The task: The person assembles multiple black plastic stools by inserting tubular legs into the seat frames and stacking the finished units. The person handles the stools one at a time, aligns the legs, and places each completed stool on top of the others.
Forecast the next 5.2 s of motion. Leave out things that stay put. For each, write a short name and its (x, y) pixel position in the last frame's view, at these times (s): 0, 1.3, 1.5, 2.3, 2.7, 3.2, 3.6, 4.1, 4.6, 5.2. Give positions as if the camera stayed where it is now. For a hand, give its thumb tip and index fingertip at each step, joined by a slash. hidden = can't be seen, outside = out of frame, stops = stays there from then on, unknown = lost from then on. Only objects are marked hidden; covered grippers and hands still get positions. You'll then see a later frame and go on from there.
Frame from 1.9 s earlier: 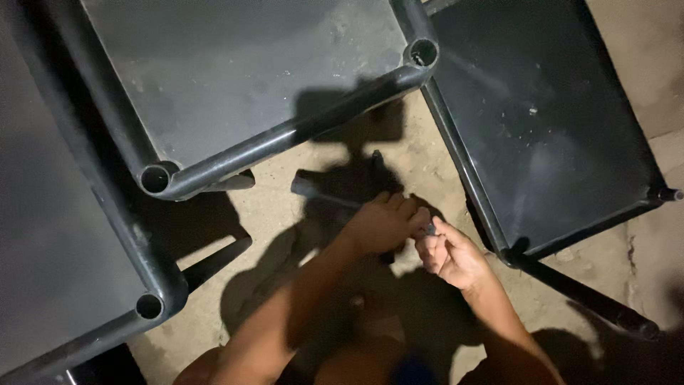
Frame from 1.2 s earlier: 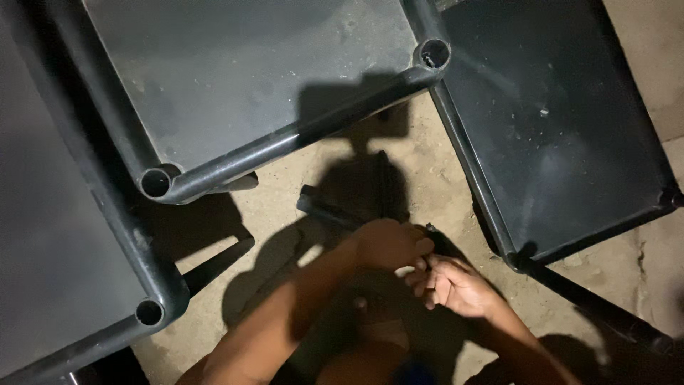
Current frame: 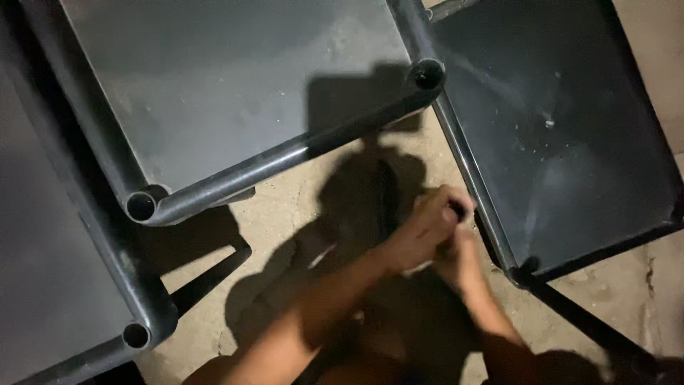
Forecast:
black tubular leg: (449, 225) outside outside outside stops
black tubular leg: hidden hidden hidden hidden (441, 256) (440, 253) (441, 246) (436, 234) (385, 230) (373, 242)
left hand: (456, 212)/(471, 207) (441, 131)/(467, 120) (473, 154)/(481, 135) (473, 158)/(483, 139) (428, 190)/(445, 176) (427, 228)/(425, 210) (431, 227)/(430, 215) (455, 251)/(451, 229) (445, 270)/(444, 239) (429, 287)/(426, 252)
right hand: (440, 234)/(442, 219) outside outside (464, 29)/(498, 9) (441, 265)/(458, 252) (441, 280)/(453, 258) (430, 266)/(444, 252) (475, 264)/(464, 250) (466, 237)/(450, 247) (442, 266)/(430, 268)

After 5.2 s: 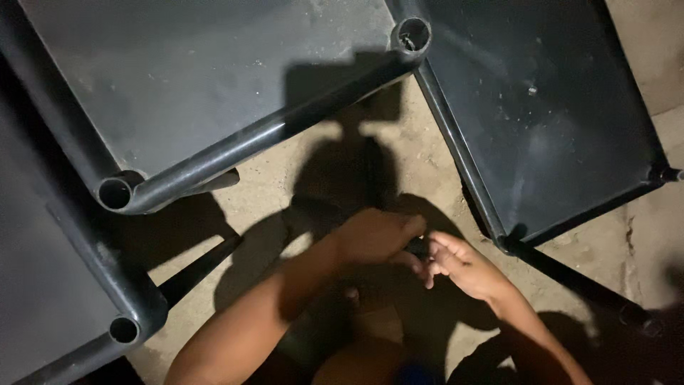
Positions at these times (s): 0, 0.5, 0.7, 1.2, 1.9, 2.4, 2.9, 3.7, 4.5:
black tubular leg: (361, 230) (348, 243) (355, 258) (381, 247) (384, 233) (450, 178) (538, 165) outside outside
left hand: (419, 269)/(414, 234) (414, 275)/(407, 263) (413, 272)/(395, 287) (418, 258)/(434, 235) (417, 233)/(416, 238) (465, 166)/(471, 157) (565, 183)/(558, 129) (478, 85)/(477, 46) (482, 110)/(492, 49)
right hand: (431, 247)/(420, 249) (417, 271)/(415, 268) (416, 278)/(417, 274) (431, 264)/(424, 269) (452, 272)/(448, 256) (473, 225)/(467, 208) (510, 156)/(533, 142) outside outside

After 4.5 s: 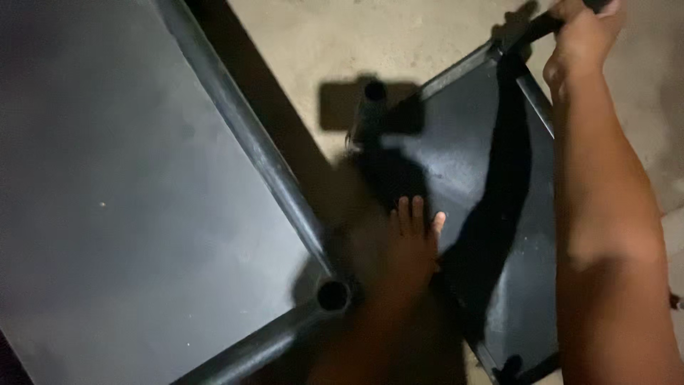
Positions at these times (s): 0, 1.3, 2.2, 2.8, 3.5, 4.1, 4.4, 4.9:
black tubular leg: (556, 19) (543, 42) stops
black tubular leg: hidden hidden (349, 330) outside outside outside outside outside
left hand: (442, 263)/(443, 211) (427, 268)/(432, 219) (329, 281)/(333, 268) outside outside outside outside outside
right hand: (557, 11)/outside (505, 117)/(553, 114) (349, 363)/(371, 345) outside outside outside outside outside

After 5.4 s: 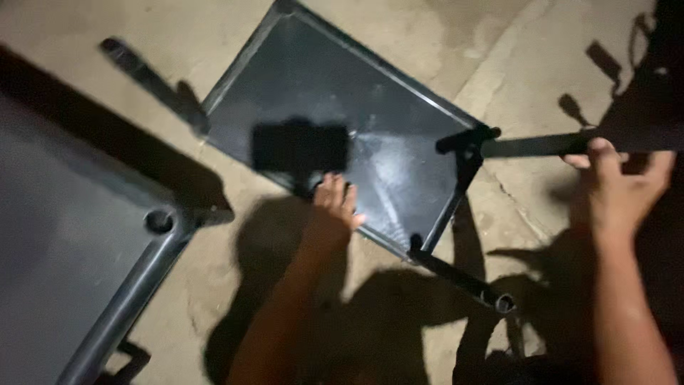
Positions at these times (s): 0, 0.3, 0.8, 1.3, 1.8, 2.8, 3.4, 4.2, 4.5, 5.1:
black tubular leg: (155, 86) (155, 86) (155, 86) (155, 86) (155, 86) (155, 86) (155, 86) (88, 96) (186, 33) hidden
black tubular leg: (588, 142) (596, 133) (561, 114) (561, 106) (485, 58) (475, 45) (457, 57) hidden hidden (247, 121)
black plastic stool seat with closed corners: (351, 134) (351, 134) (351, 134) (351, 134) (351, 134) (351, 134) (290, 108) (276, 37) outside outside
left hand: (368, 216)/(354, 182) (346, 216)/(339, 183) (349, 209)/(343, 178) (378, 223)/(377, 165) (348, 174)/(325, 128) (332, 207)/(324, 172) (276, 340)/(267, 333) (286, 348)/(272, 323) (279, 354)/(261, 325) outside/(248, 360)
right hand: (604, 147)/(624, 147) (599, 127)/(621, 129) (558, 114)/(587, 105) (548, 86)/(556, 90) (459, 46)/(465, 51) (454, 35)/(453, 45) (372, 162)/(380, 166) (373, 86)/(378, 40) (354, 76)/(345, 46) (325, 52)/(321, 45)

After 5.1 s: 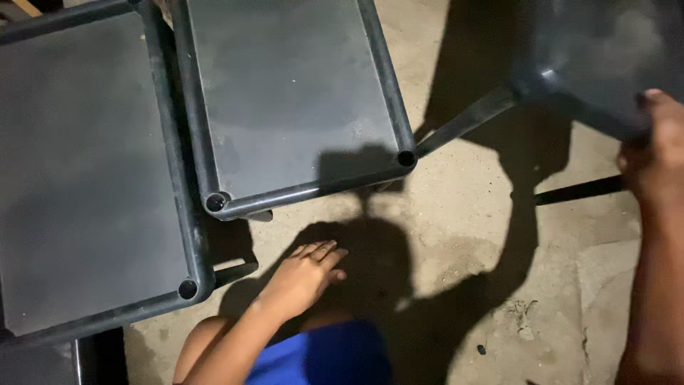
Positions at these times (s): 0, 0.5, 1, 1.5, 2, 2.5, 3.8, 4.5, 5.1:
black plastic stool seat with closed corners: (609, 48) (553, 48) (548, 64) (548, 64) (548, 64) hidden hidden hidden hidden
black plastic stool with legs and open corner sockets: (83, 173) (83, 173) (83, 173) (83, 173) (83, 173) (83, 173) (83, 173) (83, 173) (232, 79)
left hand: (340, 275)/(343, 250) (334, 278)/(337, 254) (309, 283)/(318, 261) (216, 382)/(205, 369) outside outside outside (184, 365)/(158, 342) (176, 267)/(198, 248)
right hand: (609, 133)/(616, 127) (555, 144)/(563, 150) (529, 187)/(534, 176) (342, 335)/(332, 316) (295, 328)/(295, 317) (300, 303)/(301, 296) (192, 356)/(188, 337) (240, 288)/(246, 273) (309, 188)/(336, 178)

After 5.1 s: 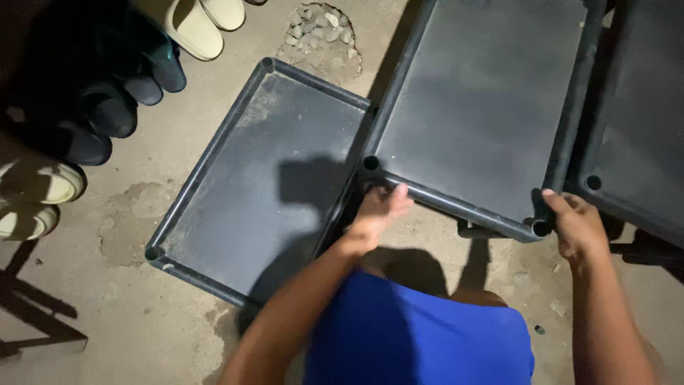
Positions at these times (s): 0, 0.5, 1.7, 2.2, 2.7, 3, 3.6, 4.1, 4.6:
black plastic stool with legs and open corner sockets: (486, 86) (472, 76) (489, 56) (293, 36) (283, 60) (302, 64) (260, 42) (309, 22) (306, 8)
dusty black plastic seat frame without legs: (265, 182) (265, 182) (265, 182) (265, 182) (265, 182) (270, 230) (324, 160) (395, 147) (378, 130)
left hand: (398, 191)/(401, 187) (391, 166)/(383, 165) (384, 46)/(377, 47) (185, 44)/(186, 31) (178, 88)/(193, 81) (197, 86)/(206, 83) (144, 66)/(157, 66) (209, 28)/(218, 33) (211, 32)/(216, 30)
right hand: (548, 193)/(551, 197) (515, 167)/(519, 168) (576, 99)/(571, 100) (385, 74)/(394, 67) (370, 161)/(374, 165) (332, 189)/(328, 191) (375, 165)/(376, 156) (423, 149)/(432, 142) (431, 91)/(419, 91)

